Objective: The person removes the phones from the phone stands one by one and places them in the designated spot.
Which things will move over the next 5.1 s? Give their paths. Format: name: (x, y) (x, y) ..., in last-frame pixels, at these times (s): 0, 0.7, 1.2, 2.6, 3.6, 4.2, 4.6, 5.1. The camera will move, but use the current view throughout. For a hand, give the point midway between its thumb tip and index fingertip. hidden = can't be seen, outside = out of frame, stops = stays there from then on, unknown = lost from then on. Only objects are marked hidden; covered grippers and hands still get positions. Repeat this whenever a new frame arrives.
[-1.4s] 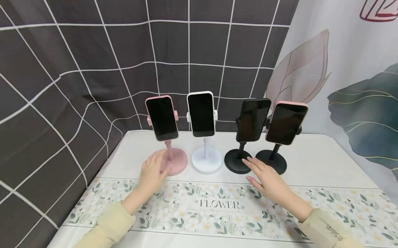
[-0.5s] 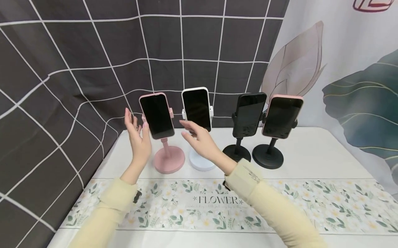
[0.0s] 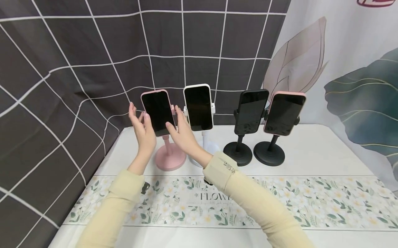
pink phone stand: (168, 146) (168, 146) (167, 147) (207, 166) (226, 174) (228, 172) stops
phone in a pink case: (159, 113) (158, 113) (156, 116) (206, 137) (233, 143) (234, 141) (234, 139) (236, 138)
left hand: (141, 108) (147, 110) (146, 113) (194, 133) (222, 137) stops
right hand: (174, 114) (172, 107) (172, 110) (225, 135) (251, 143) (252, 140) (253, 139) (252, 129)

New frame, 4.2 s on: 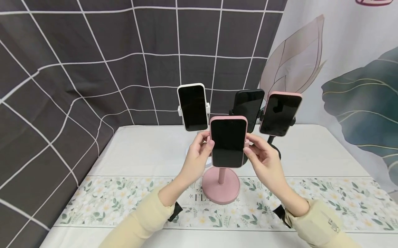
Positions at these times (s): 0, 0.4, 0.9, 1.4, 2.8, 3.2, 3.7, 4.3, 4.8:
right hand: (247, 141) (248, 140) (247, 130) (224, 121) (215, 121) (218, 121) (221, 124) (222, 126) (219, 126)

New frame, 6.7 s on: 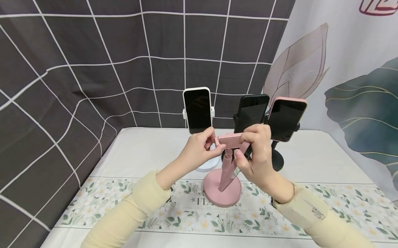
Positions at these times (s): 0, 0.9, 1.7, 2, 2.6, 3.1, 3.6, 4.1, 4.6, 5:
phone in a pink case: (238, 162) (257, 182) (270, 201) (275, 203) (284, 206) (283, 205) stops
right hand: (243, 144) (254, 155) (257, 175) (261, 177) (271, 180) (270, 179) (266, 182) stops

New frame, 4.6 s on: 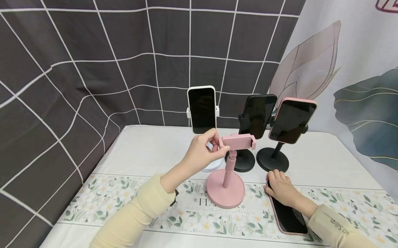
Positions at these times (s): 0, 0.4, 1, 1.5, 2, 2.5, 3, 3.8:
pink phone stand: (229, 168) (229, 168) (228, 169) (203, 166) (175, 152) (167, 132) (169, 131) (166, 132)
left hand: (226, 148) (230, 144) (233, 144) (202, 138) (168, 125) (161, 107) (164, 106) (158, 104)
right hand: (270, 186) (269, 186) (261, 189) (256, 193) (255, 192) (252, 184) (252, 184) (243, 173)

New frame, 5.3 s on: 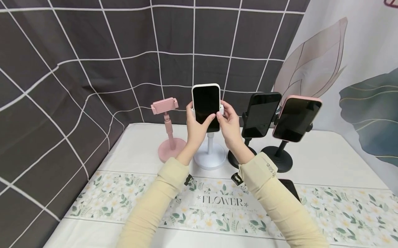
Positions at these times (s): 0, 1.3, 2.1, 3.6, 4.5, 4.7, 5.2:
white phone stand: (210, 143) (223, 177) (231, 177) stops
phone in a white case: (207, 108) (224, 138) (233, 144) (232, 140) stops
left hand: (207, 107) (224, 138) (228, 138) (237, 132) (222, 140) (220, 143) (218, 145)
right hand: (221, 107) (241, 140) (250, 145) (253, 129) (213, 123) stops

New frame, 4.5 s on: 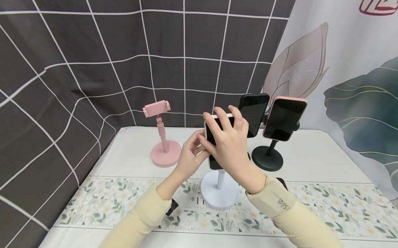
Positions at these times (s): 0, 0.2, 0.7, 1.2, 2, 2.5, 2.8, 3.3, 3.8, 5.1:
left hand: (214, 141) (212, 143) (211, 146) (212, 143) (210, 143) (209, 144) (209, 146) stops

